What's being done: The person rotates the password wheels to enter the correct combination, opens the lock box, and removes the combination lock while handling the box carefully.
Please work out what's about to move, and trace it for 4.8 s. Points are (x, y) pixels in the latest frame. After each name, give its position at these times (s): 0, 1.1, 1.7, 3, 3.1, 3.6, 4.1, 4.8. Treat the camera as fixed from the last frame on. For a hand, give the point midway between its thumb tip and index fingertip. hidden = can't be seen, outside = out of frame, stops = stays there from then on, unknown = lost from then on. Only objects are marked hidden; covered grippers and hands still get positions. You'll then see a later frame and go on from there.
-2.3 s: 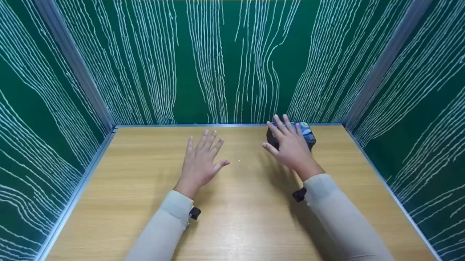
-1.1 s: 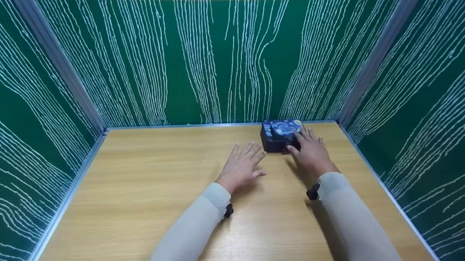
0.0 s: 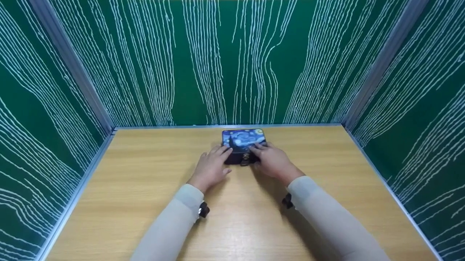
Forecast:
Starry Night tin lock box: (244, 146) (237, 150) stops
small metal combination padlock: (245, 162) (236, 168) stops
left hand: (241, 157) (232, 160) (240, 167) (242, 169) stops
right hand: (262, 153) (256, 159) (252, 171) (251, 172) (251, 172) (250, 171) stops

